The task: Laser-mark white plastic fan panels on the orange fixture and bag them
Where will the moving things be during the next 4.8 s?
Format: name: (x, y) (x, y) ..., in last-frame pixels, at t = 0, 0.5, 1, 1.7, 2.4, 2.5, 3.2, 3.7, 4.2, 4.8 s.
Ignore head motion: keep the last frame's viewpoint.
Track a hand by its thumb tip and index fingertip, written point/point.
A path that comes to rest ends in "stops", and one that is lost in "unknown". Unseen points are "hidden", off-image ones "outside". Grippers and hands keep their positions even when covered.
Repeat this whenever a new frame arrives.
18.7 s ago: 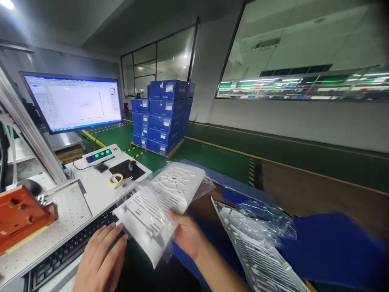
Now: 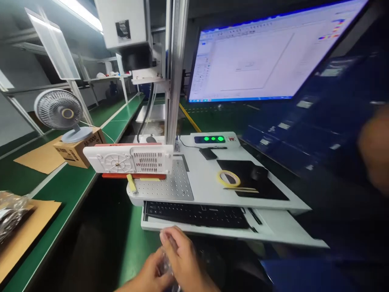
clear plastic bag: (172, 269) (169, 277) (86, 227) (96, 228) (100, 224) (100, 224) (95, 226) (101, 226) (95, 225) (96, 225)
left hand: (175, 280)/(177, 255) (143, 271)/(140, 275) (77, 217)/(77, 217) (76, 211)/(81, 202) (80, 208)/(82, 203) (79, 208)/(82, 203) (78, 210)/(81, 204) stops
right hand: (163, 232)/(160, 236) (197, 213)/(198, 210) (202, 202)/(203, 204) (203, 201)/(206, 197) stops

